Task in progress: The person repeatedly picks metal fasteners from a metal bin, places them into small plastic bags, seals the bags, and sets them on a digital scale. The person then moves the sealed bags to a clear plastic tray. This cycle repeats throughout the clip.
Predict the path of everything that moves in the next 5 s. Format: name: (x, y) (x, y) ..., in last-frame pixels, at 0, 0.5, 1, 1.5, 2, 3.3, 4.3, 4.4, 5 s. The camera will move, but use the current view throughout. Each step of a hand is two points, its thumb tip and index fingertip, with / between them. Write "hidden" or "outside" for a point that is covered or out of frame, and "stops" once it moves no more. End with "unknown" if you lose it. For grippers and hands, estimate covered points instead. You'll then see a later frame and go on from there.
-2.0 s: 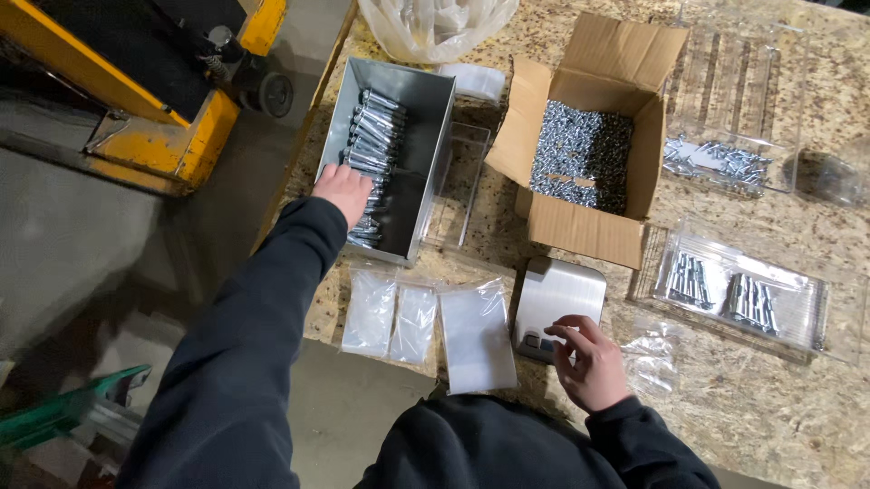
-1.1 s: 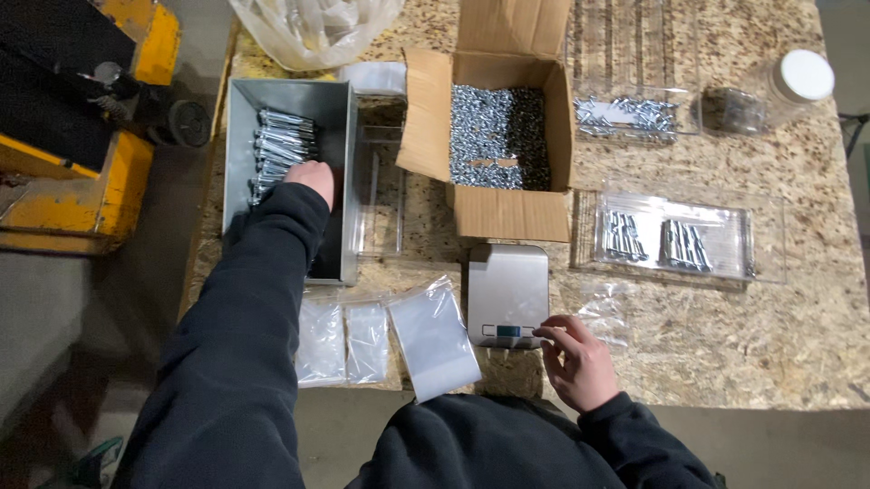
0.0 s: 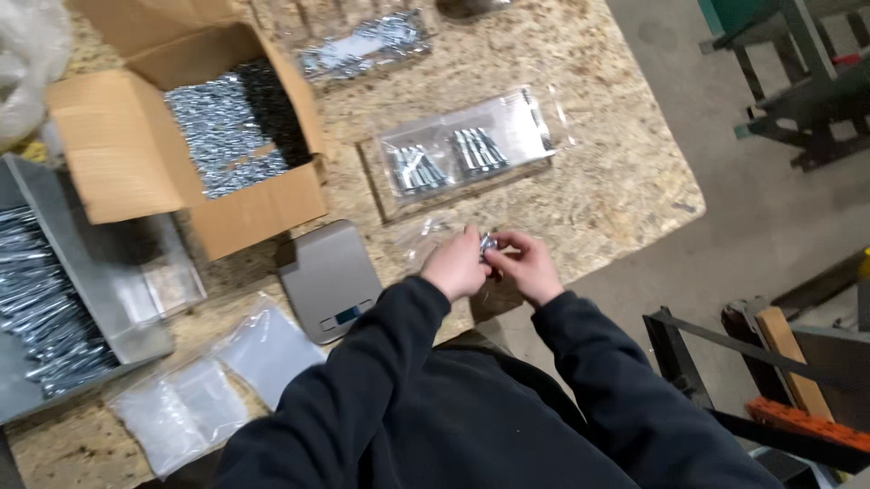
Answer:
small clear zip bag: (423, 240) (423, 240) (423, 240) (427, 237) (444, 267) (430, 272) (423, 273) (422, 272) (416, 271)
bunch of long silver bolts: (487, 247) (500, 232) (498, 236) (486, 235) (448, 226) (424, 273) (421, 276) stops
left hand: (489, 270)/(475, 246) (492, 236)/(496, 226) (483, 236)/(472, 223) (427, 251)/(415, 223) (427, 273)/(419, 251) (408, 250)/(402, 248) (407, 247)/(407, 244) (406, 247)/(407, 244) (398, 246)/(400, 242)
right hand: (485, 251)/(489, 236) (506, 227)/(507, 217) (516, 221)/(519, 212) (500, 219)/(500, 210) (455, 207)/(466, 196) (452, 256)/(439, 234) (447, 210)/(448, 212) (432, 214)/(435, 218) (426, 240)/(410, 237)

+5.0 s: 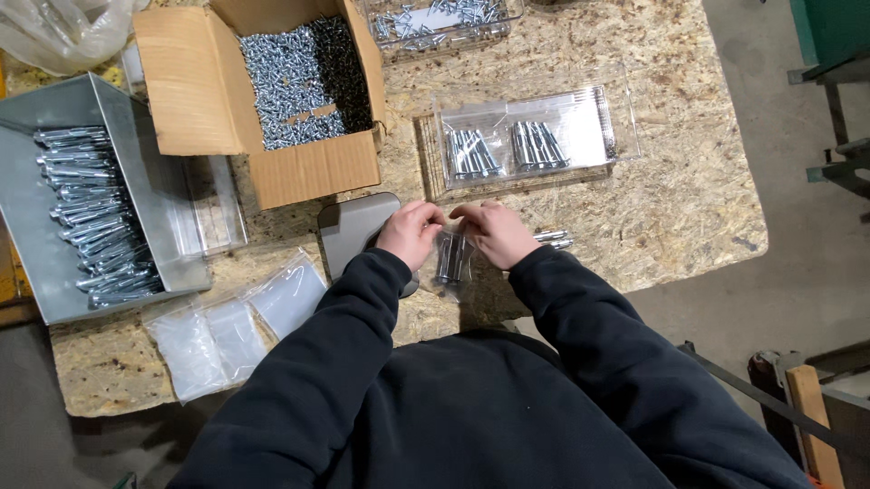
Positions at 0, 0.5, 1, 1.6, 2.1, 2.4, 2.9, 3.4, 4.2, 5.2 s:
right hand: (469, 228)/(453, 222) (551, 243)/(547, 229) (530, 225)/(527, 215) (450, 201)/(455, 193) (443, 229)/(440, 226) (447, 230)/(445, 231) (450, 255)/(451, 243) (572, 265)/(562, 256) (457, 224)/(447, 223) (465, 258)/(465, 247)

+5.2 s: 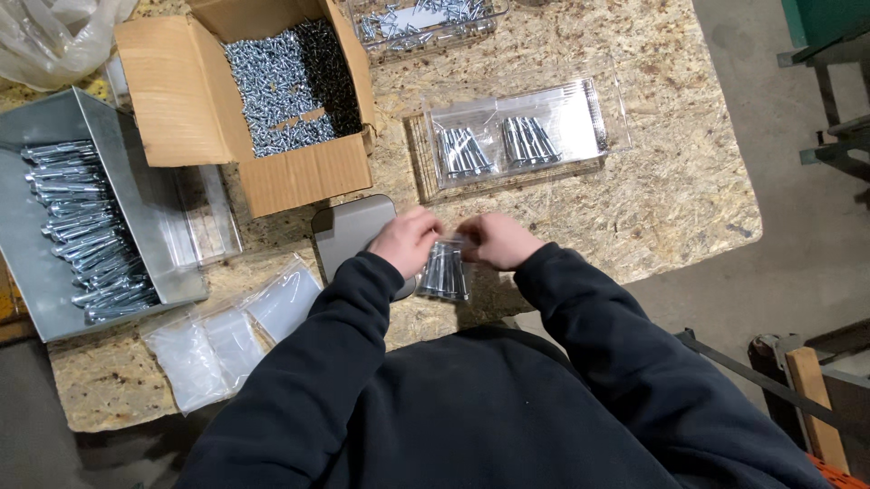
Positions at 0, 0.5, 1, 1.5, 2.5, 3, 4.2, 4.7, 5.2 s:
left hand: (434, 238)/(436, 237) (439, 231)/(437, 225) (444, 228)/(442, 223) (454, 235)/(443, 215) (444, 227)/(441, 229) (451, 236)/(448, 231) (456, 241)/(453, 234) (458, 243)/(457, 239) (457, 246)/(452, 247)
right hand: (460, 258)/(460, 246) (476, 240)/(477, 228) (471, 236)/(478, 213) (485, 232)/(489, 219) (480, 231)/(480, 226) (477, 235)/(480, 230) (470, 233)/(472, 227) (460, 240)/(463, 234) (455, 244)/(459, 236)

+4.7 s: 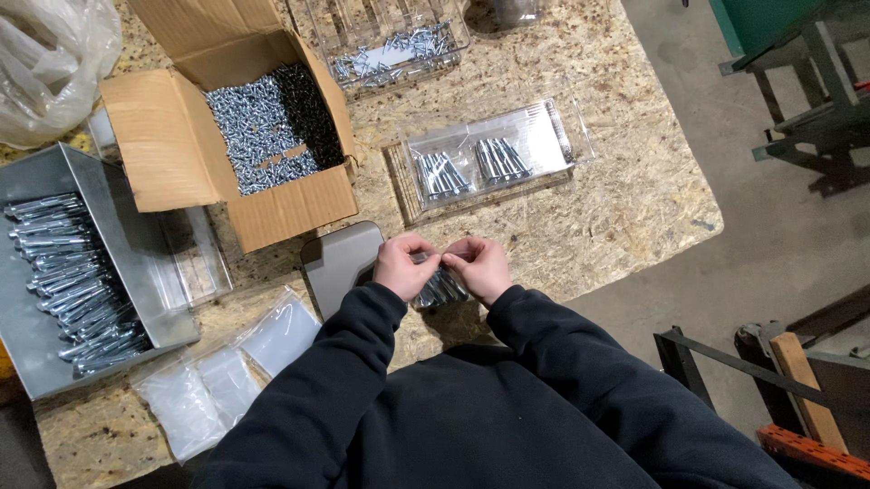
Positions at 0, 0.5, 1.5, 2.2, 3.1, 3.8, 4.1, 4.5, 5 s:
small clear zip bag: (440, 284) (440, 285) (448, 280) (455, 271) (443, 159) (436, 166) stops
bunch of long silver bolts: (440, 288) (440, 292) (447, 284) (452, 282) (444, 166) (435, 171) stops
left hand: (439, 258)/(438, 254) (438, 261)/(434, 262) (434, 258)/(433, 257) (436, 263)/(431, 254) (380, 283)/(387, 273) (299, 321)/(304, 308) (204, 332)/(201, 313) (106, 341)/(113, 326) (110, 336)/(111, 328)
right hand: (441, 256)/(444, 249) (437, 260)/(440, 252) (455, 246)/(463, 245) (447, 279)/(452, 246) (460, 116)/(461, 128) (469, 150)/(482, 121) (414, 227)/(408, 196) (353, 279)/(338, 253) (344, 292)/(329, 266)

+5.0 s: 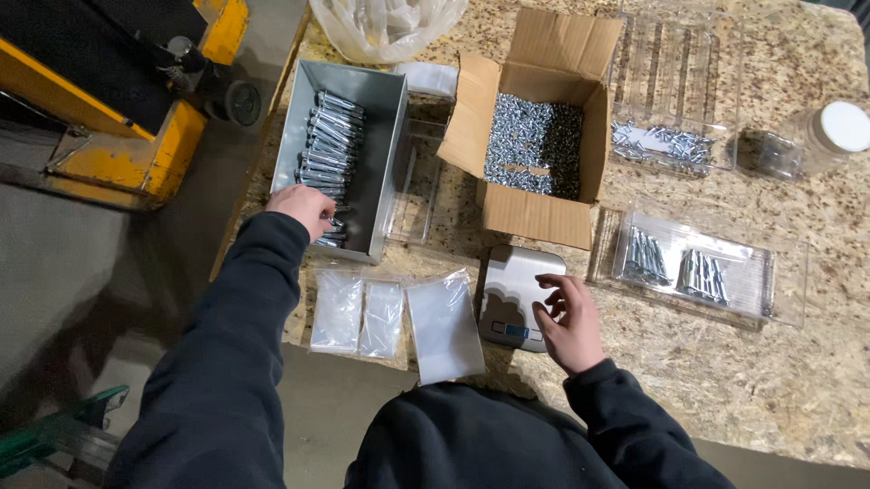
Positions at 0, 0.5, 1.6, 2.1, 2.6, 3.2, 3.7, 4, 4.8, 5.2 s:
small clear zip bag: hidden hidden (442, 326) (438, 313) (442, 257) (514, 329) (562, 345) (571, 351) (573, 335) (594, 339)
left hand: (327, 225)/(328, 219) (355, 226)/(357, 212) (442, 303)/(443, 289) (435, 279)/(434, 276) (439, 264)/(436, 256) (501, 300)/(491, 270) (587, 351)/(585, 338) (583, 353)/(587, 344) (556, 312)/(553, 320) (576, 314)/(575, 317)
right hand: (536, 307)/(538, 280) (513, 316)/(511, 291) (468, 362)/(465, 337) (470, 362)/(463, 332) (480, 322)/(475, 303) (545, 324)/(544, 322) (571, 327)/(572, 335) (575, 338)/(579, 341) (583, 353)/(582, 368) (608, 356)/(632, 330)

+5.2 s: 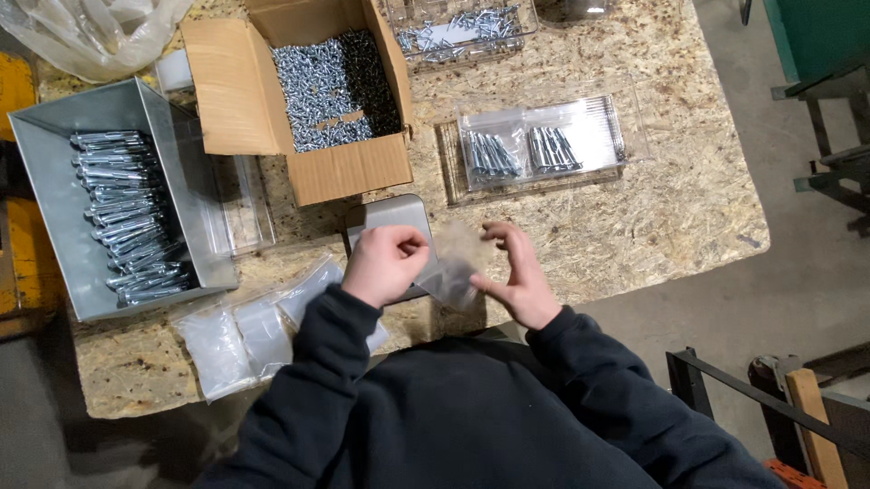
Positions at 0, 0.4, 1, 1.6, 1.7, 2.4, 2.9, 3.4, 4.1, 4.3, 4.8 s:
small clear zip bag: (451, 266) (494, 253) stops
few long silver bolts: hidden hidden hidden hidden hidden (267, 275) (326, 268) (337, 272) (291, 285) (270, 273) (315, 255)
left hand: (424, 251)/(426, 254) (456, 230)/(455, 222) (323, 274)/(324, 262) (139, 278)/(164, 268) (149, 274)/(162, 267) (292, 300)/(293, 295) (161, 271)/(168, 260) (172, 276)/(168, 266) (224, 289)/(218, 294) (274, 297)/(270, 299) (161, 264)/(158, 254)
right hand: (466, 277)/(483, 240) (508, 256)/(514, 241) (507, 267)/(523, 246) (400, 285)/(402, 274) (398, 282)/(400, 275) (294, 267)/(286, 281) (319, 259)/(313, 264) (330, 264)/(328, 268) (279, 278)/(275, 287) (279, 264)/(276, 274) (307, 251)/(302, 250)

